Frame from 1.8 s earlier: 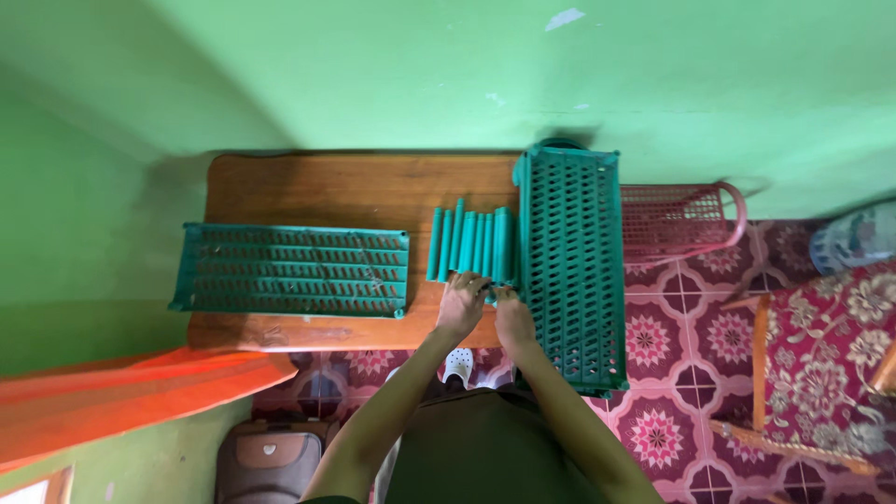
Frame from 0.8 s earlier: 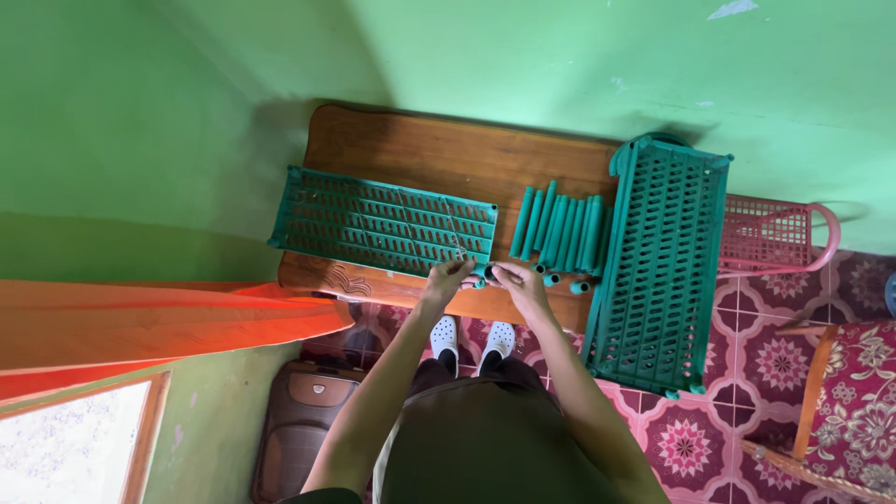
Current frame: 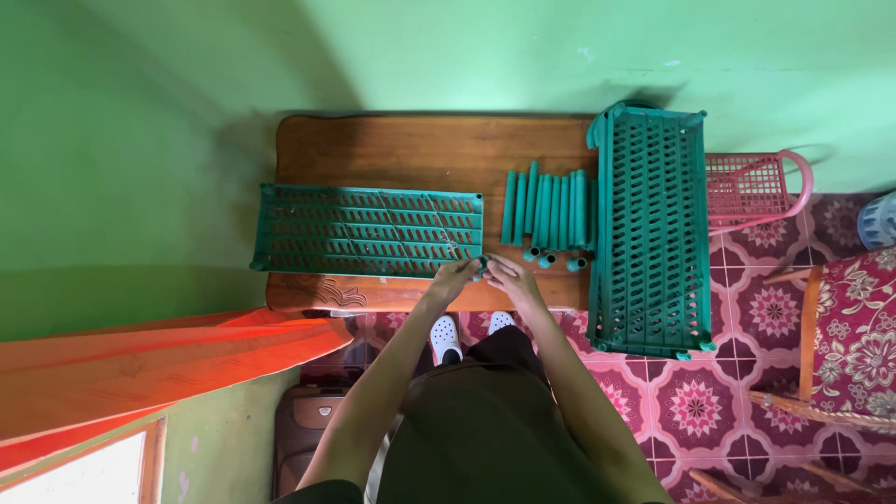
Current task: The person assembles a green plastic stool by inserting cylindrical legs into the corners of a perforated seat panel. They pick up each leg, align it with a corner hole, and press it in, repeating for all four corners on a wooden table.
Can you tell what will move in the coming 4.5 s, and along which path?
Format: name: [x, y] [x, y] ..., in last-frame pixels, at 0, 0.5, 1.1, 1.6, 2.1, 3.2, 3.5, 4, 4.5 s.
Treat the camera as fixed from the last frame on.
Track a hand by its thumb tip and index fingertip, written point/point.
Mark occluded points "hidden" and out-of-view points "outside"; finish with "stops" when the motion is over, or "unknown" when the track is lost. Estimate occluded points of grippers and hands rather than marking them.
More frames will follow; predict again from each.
short green plastic leg: [577, 263] [577, 263] [577, 263] [577, 263] [577, 263] [575, 247] [527, 243] [476, 216] [472, 194]
left hand: [478, 261]/[481, 261] [479, 265]/[478, 265] [476, 270]/[473, 267] [476, 272]/[470, 270] [477, 259]/[470, 258] [568, 253]/[563, 239] [516, 234]/[515, 230] [474, 224]/[464, 212] [469, 198]/[470, 190]
right hand: [494, 264]/[490, 258] [494, 273]/[488, 268] [486, 274]/[481, 269] [483, 274]/[477, 271] [494, 274]/[493, 275] [589, 250]/[584, 245] [543, 247]/[536, 238] [490, 221]/[487, 217] [483, 194]/[479, 191]

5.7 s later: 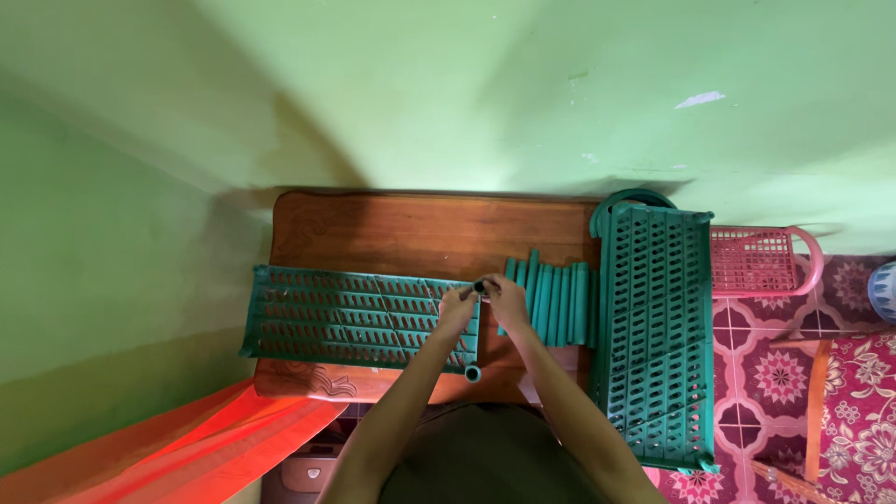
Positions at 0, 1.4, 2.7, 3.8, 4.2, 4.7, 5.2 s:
green perforated plastic panel: [364, 318] [367, 320] [464, 319] [497, 316] [478, 320] [394, 363] [393, 376]
short green plastic leg: [472, 372] [472, 372] [576, 328] [637, 262] [591, 226] [399, 238] [361, 270]
short green plastic leg: [479, 287] [478, 286] [540, 225] [545, 183] [489, 174] [312, 252] [285, 294]
left hand: [477, 290]/[477, 284] [449, 378]/[451, 360] [545, 353]/[546, 341] [380, 376]/[405, 382] [394, 401]/[409, 390] [349, 439]/[372, 420] [372, 433]/[377, 423]
right hand: [485, 281]/[480, 279] [471, 337]/[478, 328] [484, 361]/[491, 332] [491, 367]/[510, 350] [471, 394]/[485, 378] [444, 385]/[449, 367] [453, 366]/[464, 352]

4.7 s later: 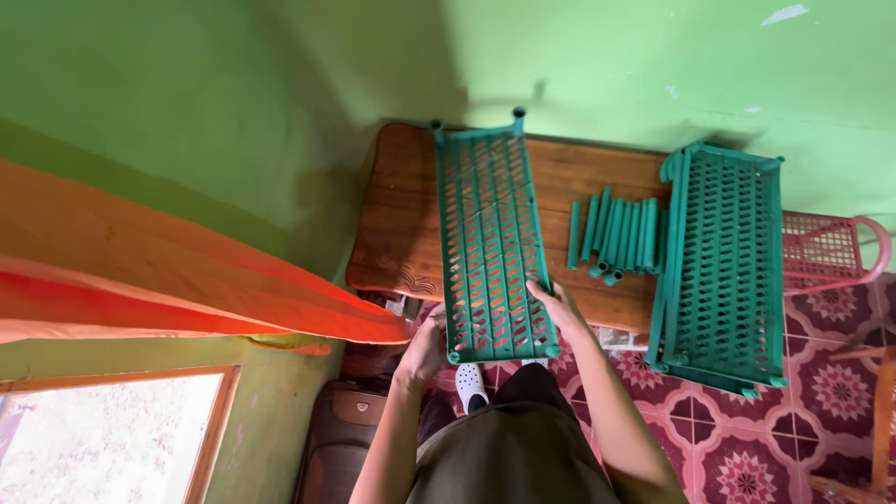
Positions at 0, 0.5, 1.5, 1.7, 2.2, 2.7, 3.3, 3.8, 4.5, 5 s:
green perforated plastic panel: [493, 245] [490, 258] [469, 214] [470, 215] [472, 198] [481, 199] stops
short green plastic leg: [519, 119] [477, 152] [420, 122] [420, 122] [414, 118] [421, 119] stops
short green plastic leg: [437, 130] [408, 166] [373, 169] [375, 169] [380, 171] stops
short green plastic leg: [607, 258] [607, 258] [607, 258] [607, 258] [607, 258] [620, 273] [588, 265] [552, 270] [547, 273] [545, 272]
left hand: [443, 313]/[460, 305] [460, 315]/[463, 309] [484, 268]/[482, 274] [483, 275]/[480, 283] [526, 269]/[513, 271] [593, 278]/[604, 266] [560, 263]/[566, 265] [542, 269]/[534, 280] [532, 289]/[527, 284] [531, 285]/[526, 281]
right hand: [527, 284]/[528, 276] [537, 268]/[541, 266] [541, 275]/[553, 257] [543, 273]/[544, 257] [573, 270]/[571, 264] [614, 285]/[610, 282] [586, 279]/[581, 264] [545, 275]/[540, 275] [541, 278]/[534, 280] [537, 276]/[533, 280]

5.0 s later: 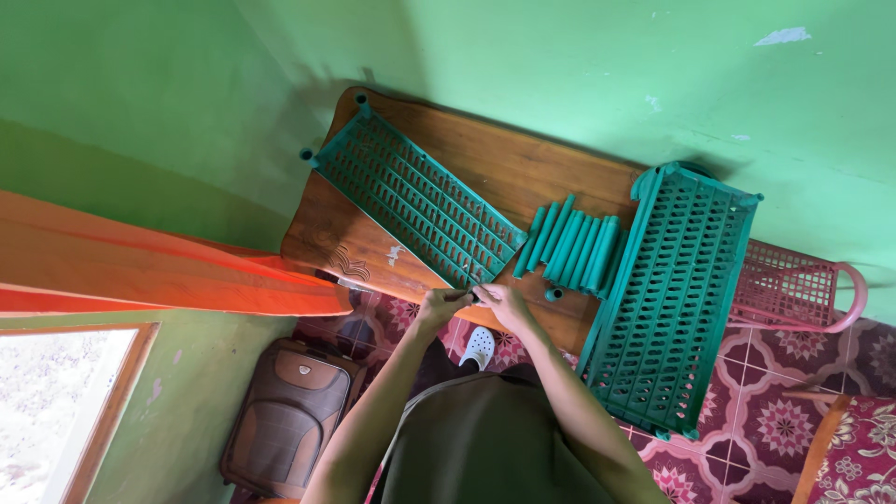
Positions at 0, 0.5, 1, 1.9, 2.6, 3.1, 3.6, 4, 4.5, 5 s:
short green plastic leg: [472, 295] [471, 295] [472, 301] [491, 303] stops
short green plastic leg: [553, 294] [553, 294] [553, 294] [559, 300] [549, 286] [528, 258] stops
left hand: [469, 298]/[468, 291] [470, 297]/[466, 292] [471, 301]/[467, 297] [535, 303]/[546, 281] [535, 276]/[540, 271] [520, 248]/[518, 244] [523, 250]/[524, 246] [524, 247]/[525, 247] [522, 249]/[520, 252] [521, 250]/[518, 249]
right hand: [477, 290]/[474, 292] [473, 288]/[472, 290] [475, 296]/[476, 295] [548, 287]/[550, 293] [562, 292]/[561, 284] [533, 261]/[534, 258] [533, 253]/[532, 250] stops

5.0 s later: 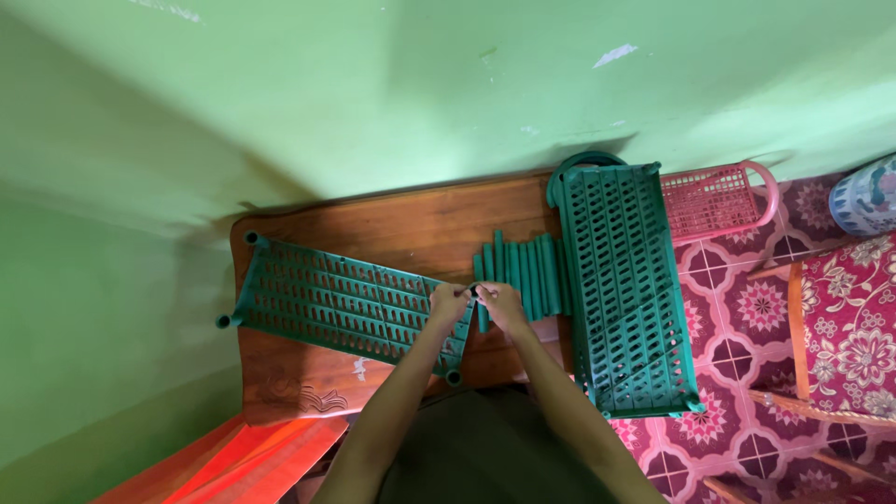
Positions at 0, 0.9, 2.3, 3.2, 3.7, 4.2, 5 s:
green perforated plastic panel: [356, 305] [356, 305] [328, 300] [312, 289] [318, 302] [335, 308] [343, 293]
short green plastic leg: [253, 239] [253, 239] [237, 256] [218, 175] hidden hidden hidden
short green plastic leg: [228, 321] [228, 321] [171, 277] hidden hidden hidden hidden
short green plastic leg: [454, 377] [454, 377] [460, 315] hidden hidden hidden hidden
left hand: [468, 290]/[466, 288] [431, 349]/[433, 339] [357, 331]/[341, 323] [330, 331]/[335, 318] [324, 325]/[327, 318] [334, 323]/[340, 317] [390, 347]/[388, 345]
right hand: [477, 285]/[474, 283] [473, 318]/[472, 309] [452, 319]/[451, 309] [453, 326]/[447, 316] [433, 320]/[435, 318] [435, 333]/[438, 328] [443, 314]/[447, 315]

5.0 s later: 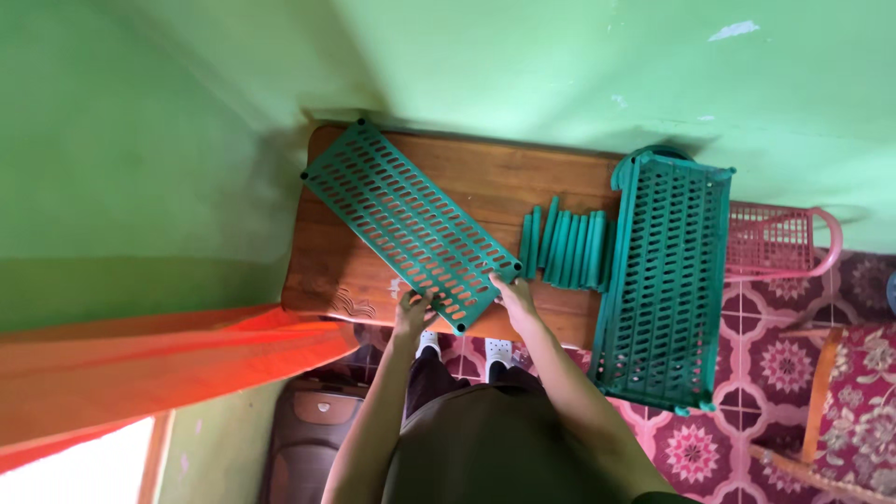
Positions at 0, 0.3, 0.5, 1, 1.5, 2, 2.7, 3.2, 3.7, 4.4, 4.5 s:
green perforated plastic panel: [412, 224] [409, 231] [409, 231] [417, 256] stops
short green plastic leg: hidden [465, 327] [469, 320] [499, 322] [506, 317] hidden hidden hidden hidden hidden hidden
long green plastic tube: hidden hidden hidden hidden hidden [554, 255] [552, 292] [528, 281] [541, 249] [543, 232] [544, 231]
left hand: [430, 293]/[427, 291] [429, 291]/[427, 286] [432, 289]/[430, 285] [457, 300]/[453, 298] [473, 304]/[448, 306] [553, 291]/[537, 270] [553, 296]/[536, 287] [517, 294]/[510, 286] [550, 257]/[545, 232] [552, 233]/[548, 217] [551, 234]/[548, 220]
right hand: [490, 274]/[491, 277] [495, 271]/[505, 258] [496, 283]/[514, 265] [508, 288]/[524, 266] [543, 293]/[543, 291] [575, 305]/[572, 299] [558, 303]/[573, 274] [533, 283]/[540, 260] [543, 255]/[542, 236] [537, 242]/[540, 232] [538, 239]/[539, 226]

